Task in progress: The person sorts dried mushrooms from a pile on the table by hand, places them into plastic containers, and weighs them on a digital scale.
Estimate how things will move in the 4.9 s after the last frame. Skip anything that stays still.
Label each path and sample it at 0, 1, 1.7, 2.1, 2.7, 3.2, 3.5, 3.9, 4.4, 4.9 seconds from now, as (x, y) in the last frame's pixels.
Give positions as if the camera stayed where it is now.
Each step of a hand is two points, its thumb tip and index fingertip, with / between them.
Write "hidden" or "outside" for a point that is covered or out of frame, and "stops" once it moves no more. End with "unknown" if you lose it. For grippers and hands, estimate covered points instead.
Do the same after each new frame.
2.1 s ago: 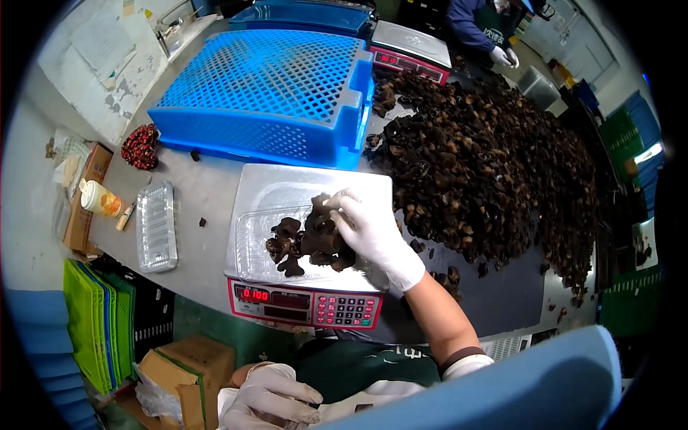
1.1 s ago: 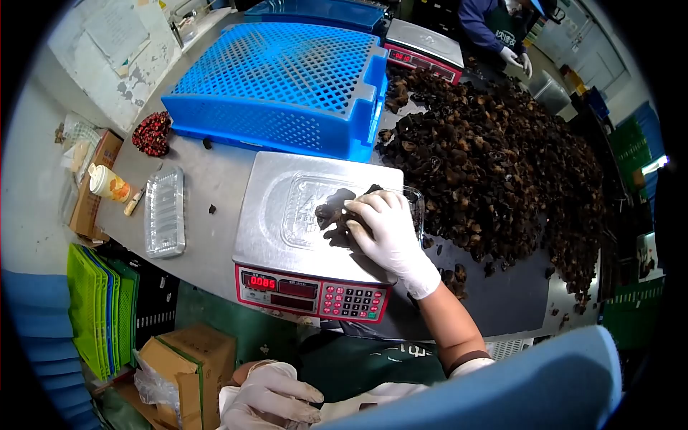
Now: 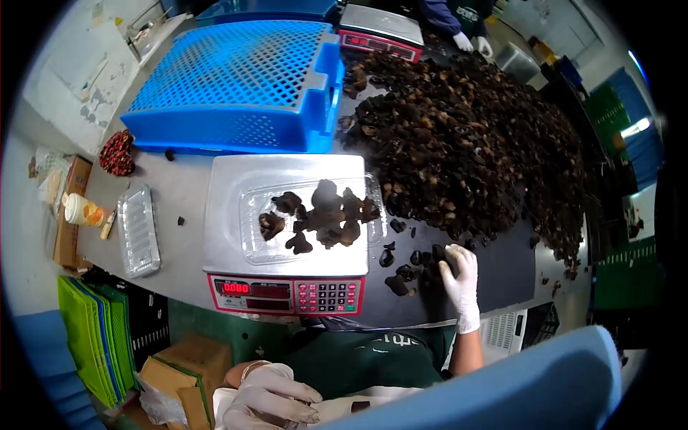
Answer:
handful of brown dried mushrooms: (430, 269) (429, 230) (285, 206) (286, 206) (276, 209) (280, 215) stops
left hand: (269, 427)/(281, 394) (282, 415)/(300, 380) (260, 413)/(276, 378) (274, 413)/(296, 379) outside/(287, 398) (264, 429)/(281, 398) (272, 429)/(294, 398) (274, 429)/(295, 398) (288, 425)/(315, 392) outside/(331, 398)
right hand: (440, 266)/(449, 248) (421, 230)/(425, 215) (307, 241)/(303, 188) (402, 237)/(410, 218) (282, 226)/(288, 209) (431, 211)/(422, 210) (412, 222)/(415, 205) (410, 222)/(411, 208) (406, 246)/(404, 239) (394, 211)/(401, 196)

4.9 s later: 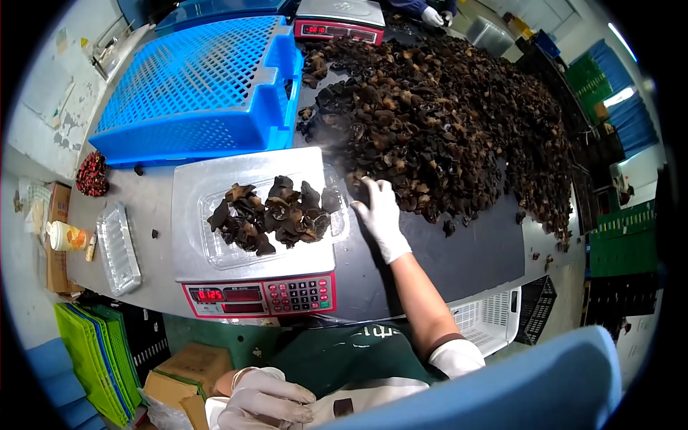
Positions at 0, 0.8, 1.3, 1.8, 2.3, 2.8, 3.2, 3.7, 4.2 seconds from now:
left hand: outside/(281, 407) outside/(282, 404) outside/(272, 406) outside/(243, 409) outside outside outside outside unknown
right hand: (363, 200)/(368, 183) (437, 230)/(440, 196) (387, 220)/(393, 214) (340, 206)/(337, 191) (361, 183)/(360, 169) (241, 242)/(217, 205) (261, 225)/(249, 194) (235, 242)/(222, 218) (243, 233)/(247, 216)

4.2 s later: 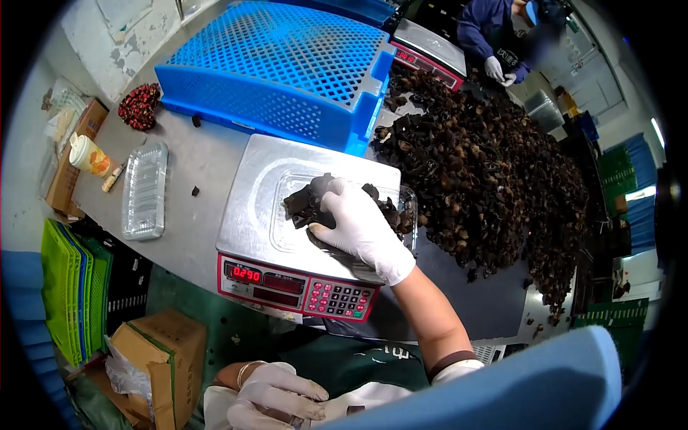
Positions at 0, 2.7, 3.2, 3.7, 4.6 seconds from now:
light brown dried mushroom piece: hidden (414, 200) (423, 193) (353, 209) (353, 209)
right hand: (321, 225)/(329, 210) (416, 209)/(418, 197) (425, 205)/(426, 196) (397, 230)/(398, 211) (413, 261)/(411, 258)

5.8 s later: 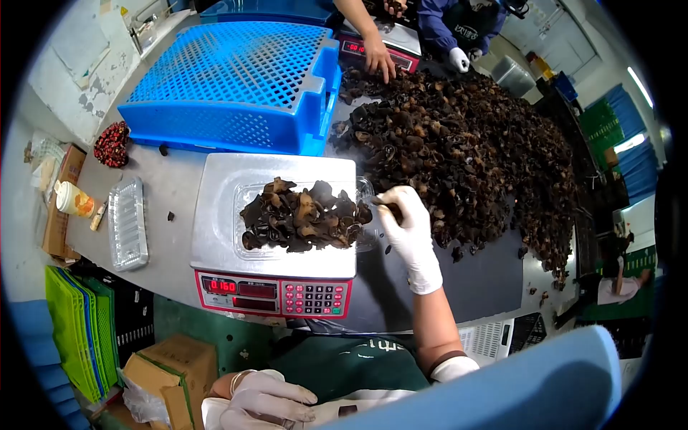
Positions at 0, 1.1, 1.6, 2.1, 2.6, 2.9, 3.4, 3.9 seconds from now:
clear plastic container: (305, 216) (305, 216) (317, 217) (328, 162) (328, 110) (313, 89) (242, 51) (242, 51)
light brown dried mushroom piece: (306, 207) (306, 207) (317, 209) (323, 147) (325, 95) (306, 77) (228, 40) (228, 40)
left hand: outside/(297, 419) outside outside outside outside/(252, 415) (195, 425)/(231, 407) (184, 412)/(206, 400) (204, 422)/(228, 414)
right hand: (383, 207)/(384, 201) (398, 242)/(394, 227) (378, 218)/(371, 223) (394, 168)/(387, 170) (390, 126)/(384, 131) (367, 104)/(362, 106) (296, 73)/(307, 67) (318, 275)/(304, 268)

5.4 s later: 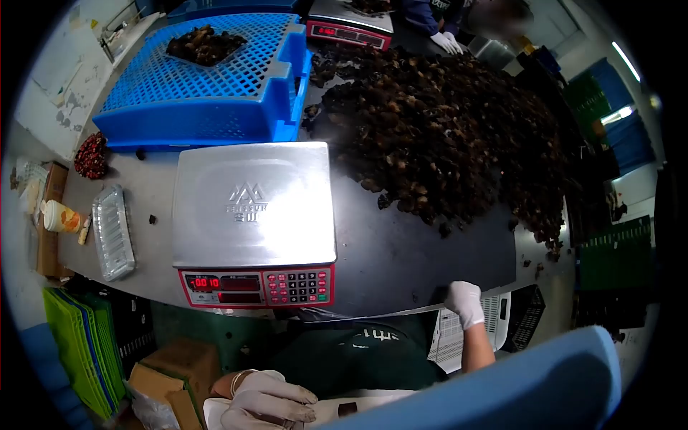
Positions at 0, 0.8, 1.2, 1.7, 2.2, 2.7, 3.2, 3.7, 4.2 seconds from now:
left hand: (229, 429)/(248, 425) (273, 402)/(306, 398) (283, 411)/(317, 408) outside (280, 400)/(343, 382) (340, 387)/(385, 345) outside/(432, 400) outside outside
right hand: (444, 295)/(446, 290) (456, 309)/(478, 299) (417, 273)/(439, 258) (460, 284)/(476, 276) (451, 267)/(471, 257) (450, 266)/(470, 256) (445, 273)/(466, 260) (356, 331)/(356, 299) (295, 331)/(290, 322)

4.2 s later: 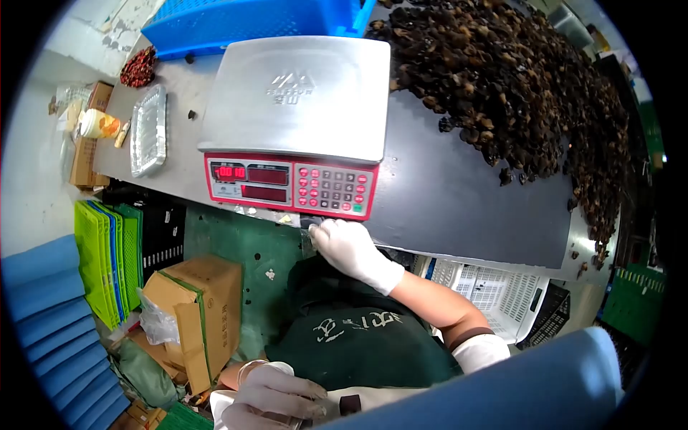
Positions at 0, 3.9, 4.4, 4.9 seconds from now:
small dark mushroom scraps: hidden (304, 223) (299, 244) (271, 244)
right hand: (318, 245)/(315, 233) (310, 214)/(316, 206) (308, 248)/(306, 249) (279, 239)/(271, 237)

